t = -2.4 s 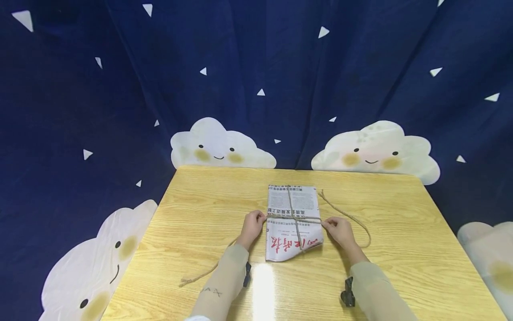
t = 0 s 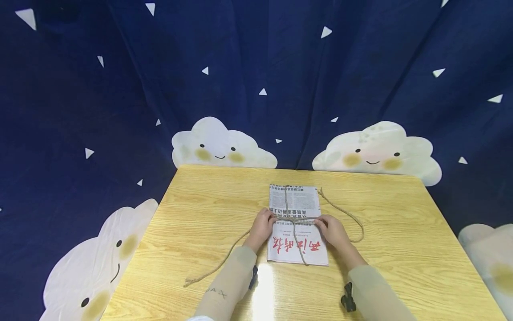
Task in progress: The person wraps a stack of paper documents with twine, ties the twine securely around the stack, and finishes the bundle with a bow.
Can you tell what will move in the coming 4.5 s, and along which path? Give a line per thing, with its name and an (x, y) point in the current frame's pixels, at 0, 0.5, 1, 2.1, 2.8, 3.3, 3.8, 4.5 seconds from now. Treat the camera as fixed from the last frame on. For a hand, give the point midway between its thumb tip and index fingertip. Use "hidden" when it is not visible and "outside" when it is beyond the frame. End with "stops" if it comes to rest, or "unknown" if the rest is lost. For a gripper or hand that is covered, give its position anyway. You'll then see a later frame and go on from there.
right hand: (318, 222) (326, 224) (335, 218) (367, 206) (328, 201) (306, 200) (324, 220) (321, 211)

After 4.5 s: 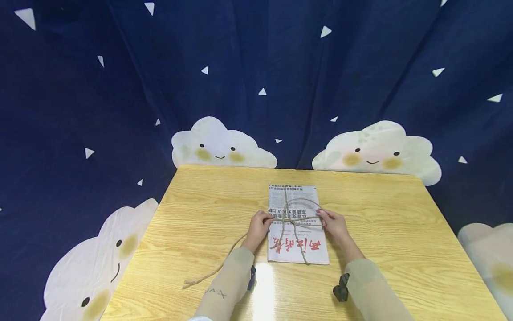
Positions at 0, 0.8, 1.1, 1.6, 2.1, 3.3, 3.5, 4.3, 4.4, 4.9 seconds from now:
left hand: (275, 218) (244, 218) (235, 216) (249, 199) (264, 188) (279, 210) (281, 211) (287, 214) (287, 215) (285, 227)
right hand: (321, 211) (317, 214) (318, 214) (317, 214) (317, 214) (317, 214) (317, 215) (314, 222) (316, 221) (323, 205)

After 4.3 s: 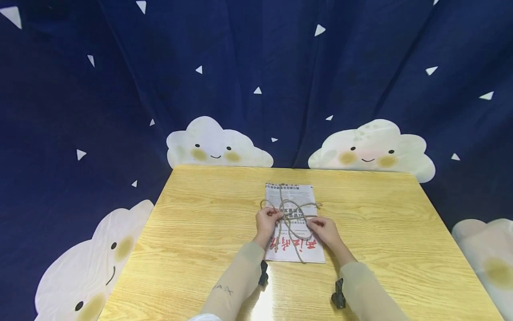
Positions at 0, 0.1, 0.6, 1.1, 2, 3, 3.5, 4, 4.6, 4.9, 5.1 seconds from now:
left hand: (283, 213) (283, 214) (282, 226) (280, 228) (268, 222) (230, 212) (221, 215) (230, 210) (274, 217) (277, 221) (277, 221)
right hand: (311, 221) (312, 220) (319, 204) (313, 211) (340, 212) (362, 221) (367, 227) (363, 222) (306, 223) (301, 225) (301, 226)

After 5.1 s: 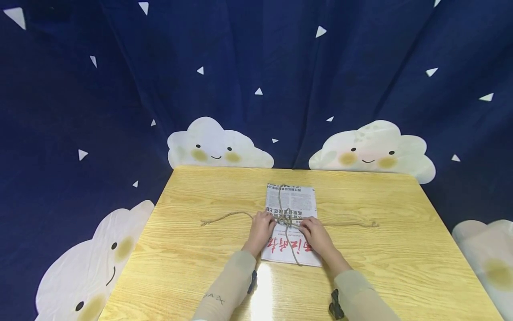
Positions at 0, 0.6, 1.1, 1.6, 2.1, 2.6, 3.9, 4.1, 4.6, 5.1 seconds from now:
left hand: (278, 221) (264, 214) (255, 213) (251, 215) (248, 218) (250, 219) (273, 220) stops
right hand: (301, 227) (316, 221) (323, 220) (328, 223) (330, 224) (328, 225) (315, 227) stops

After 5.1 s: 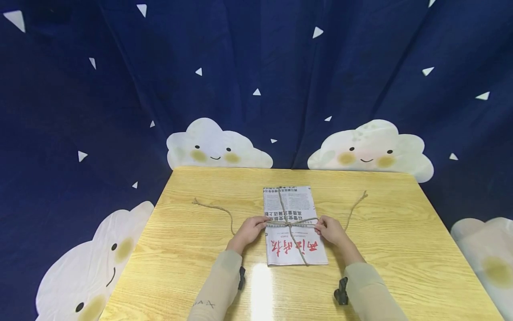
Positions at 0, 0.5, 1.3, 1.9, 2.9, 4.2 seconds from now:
left hand: (270, 220) (269, 221) (269, 222) (258, 216) (289, 211) (286, 219)
right hand: (319, 226) (319, 227) (317, 229) (317, 232) (317, 233) (340, 222)

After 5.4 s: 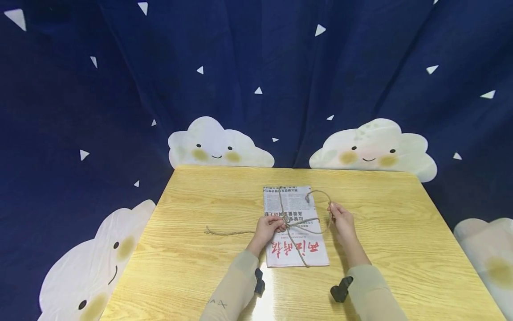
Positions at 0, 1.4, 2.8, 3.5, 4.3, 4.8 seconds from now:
right hand: (330, 205) (319, 223) (304, 220) (298, 218) (306, 218) (303, 221)

